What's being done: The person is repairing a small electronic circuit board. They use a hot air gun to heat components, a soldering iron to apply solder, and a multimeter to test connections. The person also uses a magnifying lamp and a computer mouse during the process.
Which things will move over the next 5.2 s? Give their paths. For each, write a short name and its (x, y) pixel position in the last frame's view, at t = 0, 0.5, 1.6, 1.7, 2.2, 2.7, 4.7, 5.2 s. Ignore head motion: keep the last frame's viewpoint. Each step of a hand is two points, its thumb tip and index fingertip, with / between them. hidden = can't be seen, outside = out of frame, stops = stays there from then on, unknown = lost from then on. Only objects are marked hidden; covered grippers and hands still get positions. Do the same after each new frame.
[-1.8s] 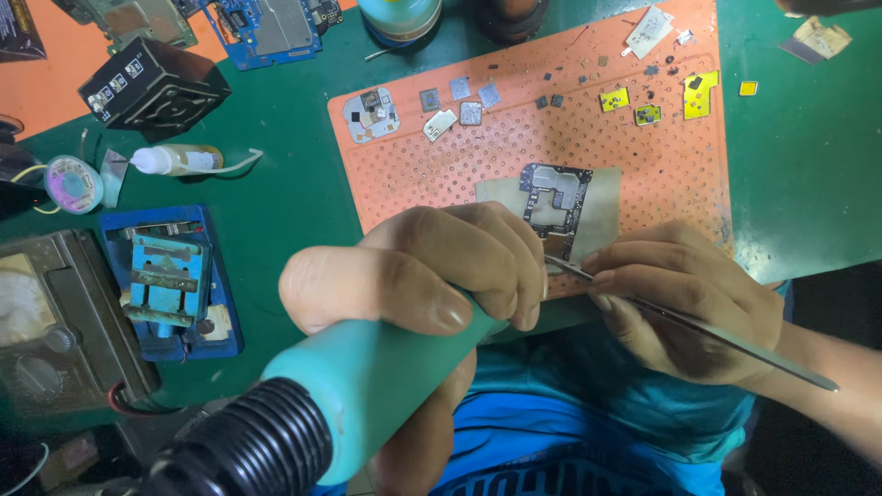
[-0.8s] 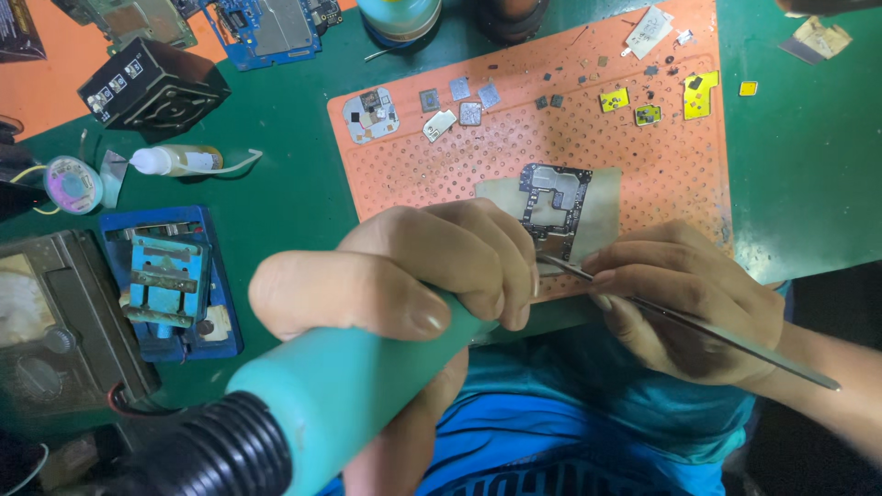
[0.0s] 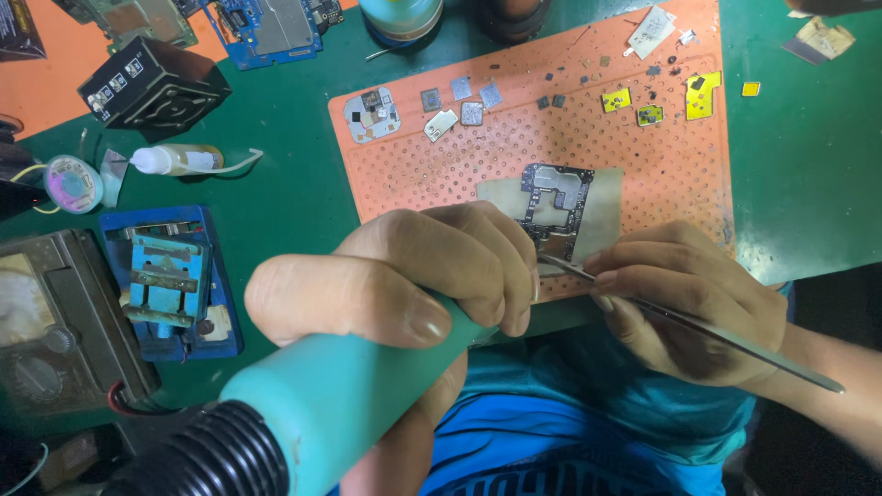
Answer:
teal hot air gun: (335, 397) (368, 389) (350, 396) (363, 393) (371, 393) (339, 399) hidden hidden
silver tweezers: (695, 324) (694, 325) (696, 320) (697, 321) (697, 324) (694, 320) outside outside
right hand: (602, 299)/(612, 278) (603, 298)/(609, 280) (602, 300)/(611, 279) (601, 301)/(609, 276) (603, 299)/(608, 279) (608, 301)/(612, 279) outside (878, 279)/outside

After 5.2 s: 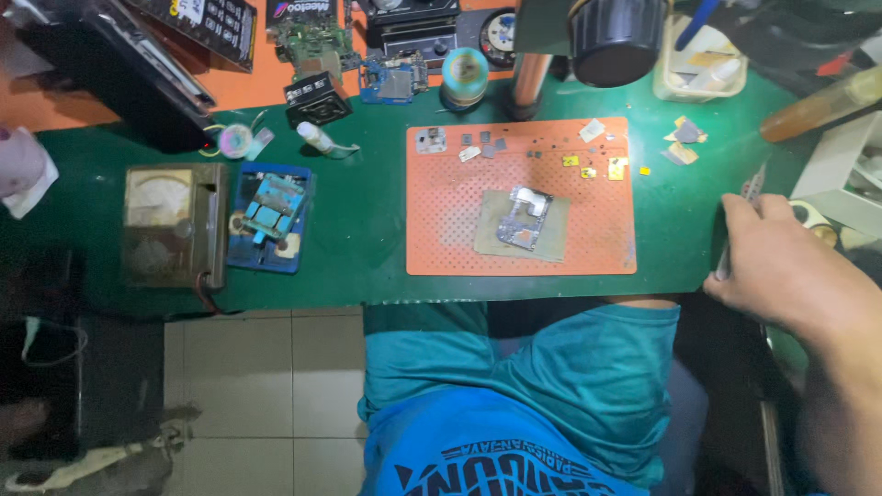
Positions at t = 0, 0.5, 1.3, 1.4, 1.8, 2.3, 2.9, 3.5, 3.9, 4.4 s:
silver tweezers: (739, 225) (729, 198) (727, 205) stops
needle-tip flux bottle with yellow base: hidden hidden (562, 282) (576, 291) (596, 260) (593, 252) (539, 268) (535, 264) (584, 286) (723, 148)
right hand: (702, 280)/(724, 208) (709, 258)/(719, 202) (550, 307)/(538, 263) (568, 293)/(550, 285) (599, 270)/(582, 253) (600, 262)/(595, 245) (543, 300)/(537, 259) (539, 290)/(539, 252) (580, 310)/(584, 285) (702, 160)/(741, 139)

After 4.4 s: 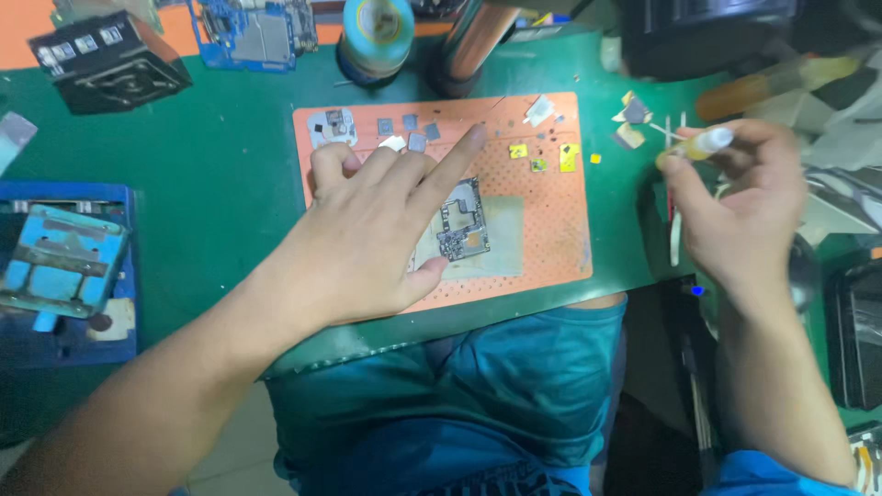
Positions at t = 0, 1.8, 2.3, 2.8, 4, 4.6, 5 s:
needle-tip flux bottle with yellow base: (696, 146) (645, 174) stops
soldering iron with green grip: hidden hidden (628, 291) (600, 295) (609, 305) (560, 325) (556, 323)
small black phone circuit board: (462, 220) (456, 215) (463, 216) (470, 219) (474, 224) (479, 227) (484, 220)
left hand: (434, 265)/(472, 138) (442, 285)/(465, 132) (446, 273)/(466, 142) (425, 253)/(468, 136) (403, 238)/(469, 140) (411, 202)/(475, 152) (480, 256)/(481, 145)
right hand: (669, 158)/(717, 137) outside (598, 277)/(579, 259) (572, 301)/(571, 277) (561, 300)/(577, 278) (526, 309)/(528, 283) (521, 304)/(522, 278)

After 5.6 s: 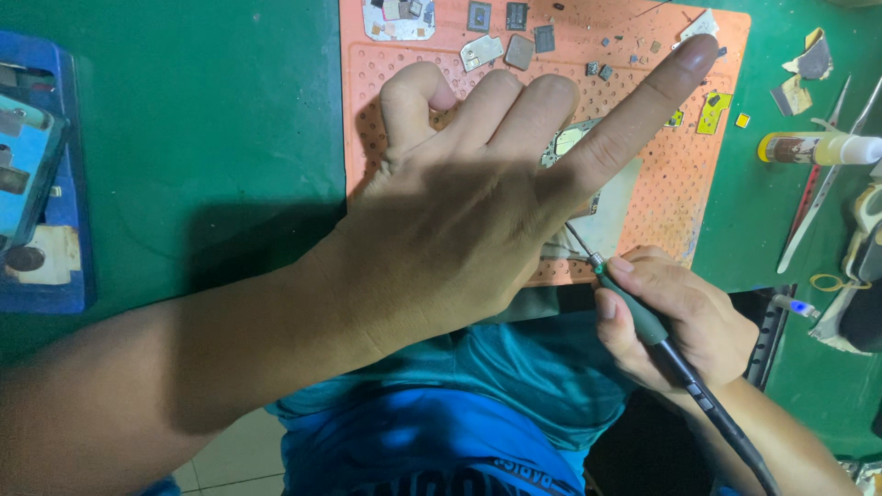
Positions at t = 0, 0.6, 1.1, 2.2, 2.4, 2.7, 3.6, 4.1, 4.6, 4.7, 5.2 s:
small black phone circuit board: (575, 172) (577, 170) (580, 168) (582, 167) (585, 166) (582, 166) (587, 172) stops
left hand: (536, 157)/(703, 46) (543, 140)/(690, 57) (542, 128)/(683, 69) (551, 138)/(684, 63) (572, 132)/(688, 56) (574, 135)/(687, 60) (521, 140)/(686, 56) (568, 127)/(696, 56) (539, 133)/(696, 70) (542, 128)/(696, 71) (545, 135)/(695, 60)

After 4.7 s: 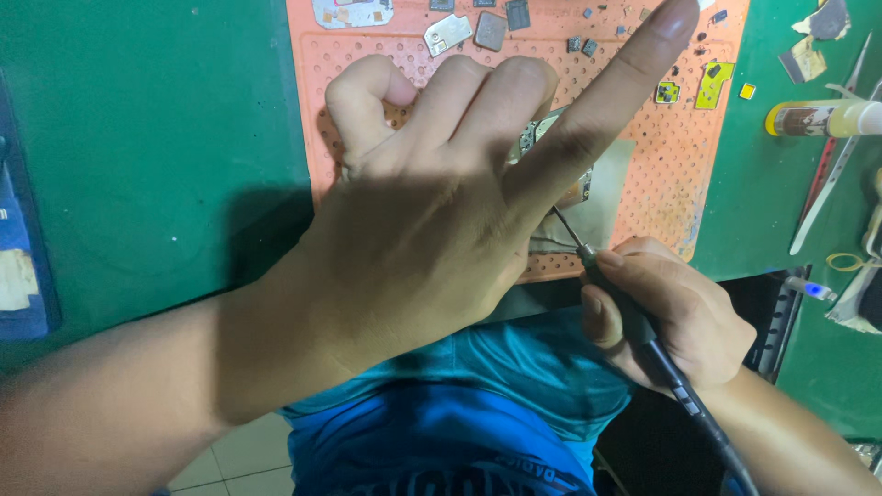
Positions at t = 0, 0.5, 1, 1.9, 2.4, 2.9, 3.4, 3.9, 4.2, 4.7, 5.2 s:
left hand: (507, 118)/(669, 44) (510, 126)/(667, 31) (502, 158)/(645, 33) (506, 129)/(654, 23) (496, 132)/(656, 26) (498, 130)/(653, 31) (502, 118)/(658, 28) (510, 121)/(661, 31) (506, 118)/(655, 28) (527, 114)/(657, 31) (506, 115)/(656, 24)

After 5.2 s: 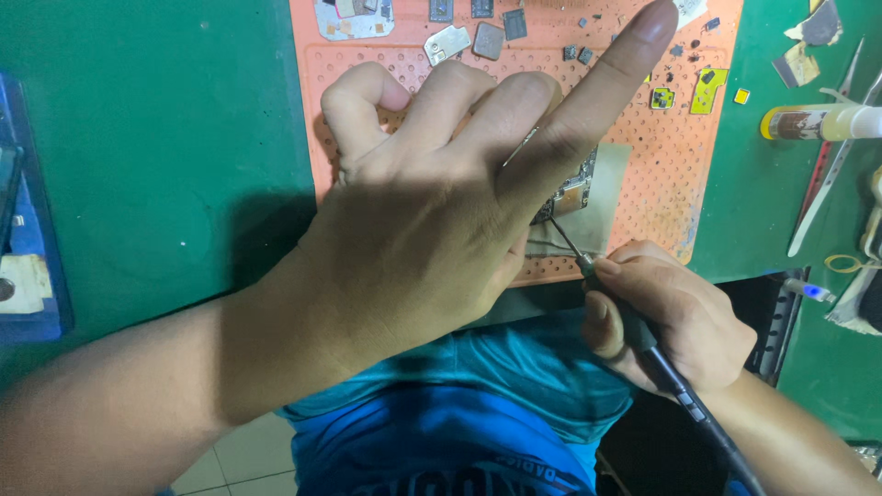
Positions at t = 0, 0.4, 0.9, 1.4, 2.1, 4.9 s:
soldering iron with green grip: (644, 340) (668, 349) (660, 345) (655, 345) (650, 346) hidden
small black phone circuit board: (566, 176) (568, 174) (571, 165) (571, 165) (570, 163) (621, 227)
left hand: (505, 125)/(646, 40) (489, 127)/(642, 40) (485, 183)/(626, 33) (496, 179)/(621, 26) (481, 182)/(621, 30) (553, 288)/outside
right hand: (594, 302)/(599, 268) (617, 320)/(623, 279) (609, 313)/(603, 269) (606, 305)/(615, 266) (596, 305)/(608, 275) unknown

